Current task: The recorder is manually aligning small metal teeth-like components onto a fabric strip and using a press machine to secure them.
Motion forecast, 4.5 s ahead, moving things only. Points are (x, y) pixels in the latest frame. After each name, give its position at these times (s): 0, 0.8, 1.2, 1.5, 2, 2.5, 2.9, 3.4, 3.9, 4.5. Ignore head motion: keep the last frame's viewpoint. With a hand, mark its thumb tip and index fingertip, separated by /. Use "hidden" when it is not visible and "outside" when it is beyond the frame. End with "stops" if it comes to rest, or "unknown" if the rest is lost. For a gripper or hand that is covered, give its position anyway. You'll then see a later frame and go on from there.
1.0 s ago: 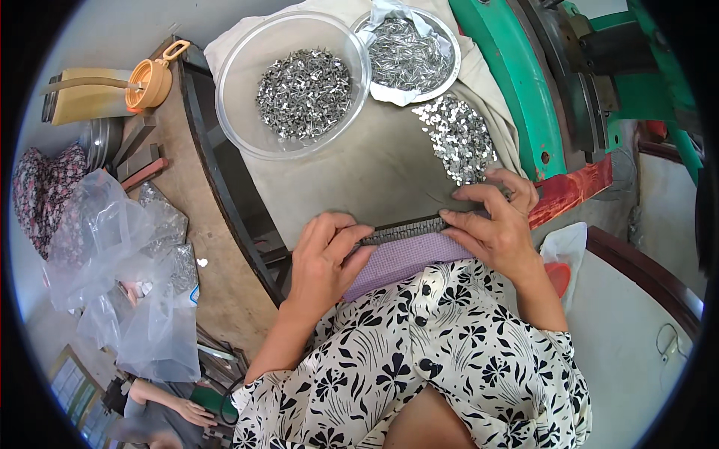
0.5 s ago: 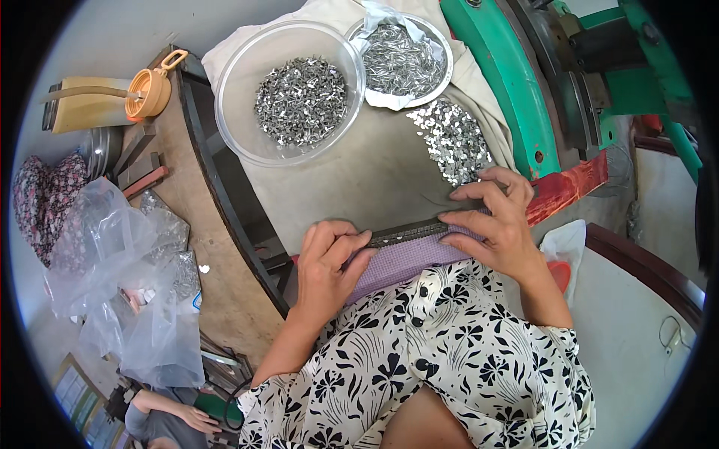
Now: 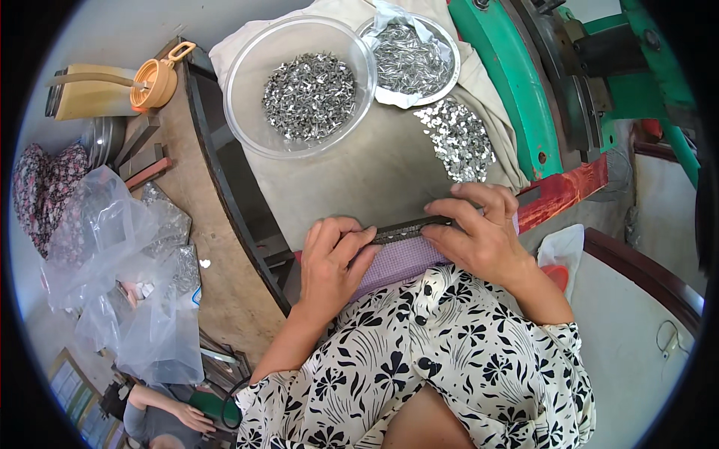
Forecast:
thin metal wire pins: hidden hidden hidden hidden (371, 55) (388, 103) (401, 196) (398, 202) (400, 197) (398, 192)
right hand: (438, 244)/(434, 235) (400, 69)/(398, 55) (382, 67)/(381, 60) (378, 67)/(378, 60) (379, 57)/(380, 50) (393, 99)/(401, 93) (411, 199)/(414, 191) (409, 204)/(411, 199) (411, 198)/(413, 192) (410, 191)/(411, 186)

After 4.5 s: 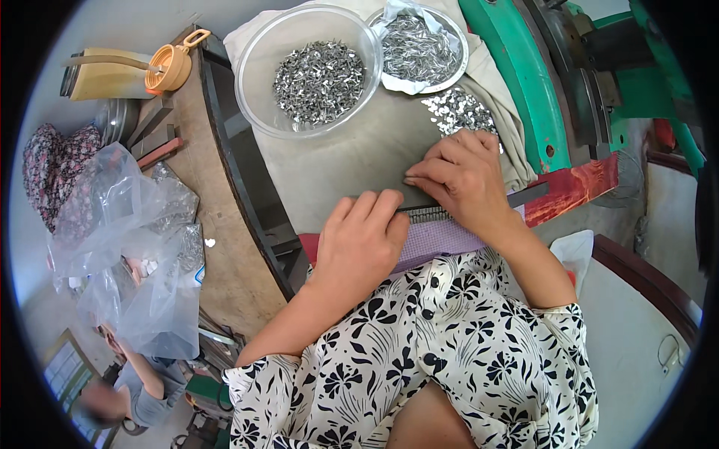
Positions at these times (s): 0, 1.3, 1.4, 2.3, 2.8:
dark slotted metal bar with small teeth: (420, 214) (417, 214) (417, 215) (391, 221) (390, 220)
thin metal wire pins: (404, 180) (403, 182) (400, 186) (376, 211) (378, 213)
left hand: (393, 229)/(397, 219) (393, 226)/(392, 218) (394, 226)/(391, 218) (378, 235)/(363, 223) (379, 234)/(366, 227)
right hand: (416, 179)/(417, 174) (411, 187)/(414, 177) (410, 189)/(414, 180) (383, 214)/(387, 204) (388, 219)/(392, 206)

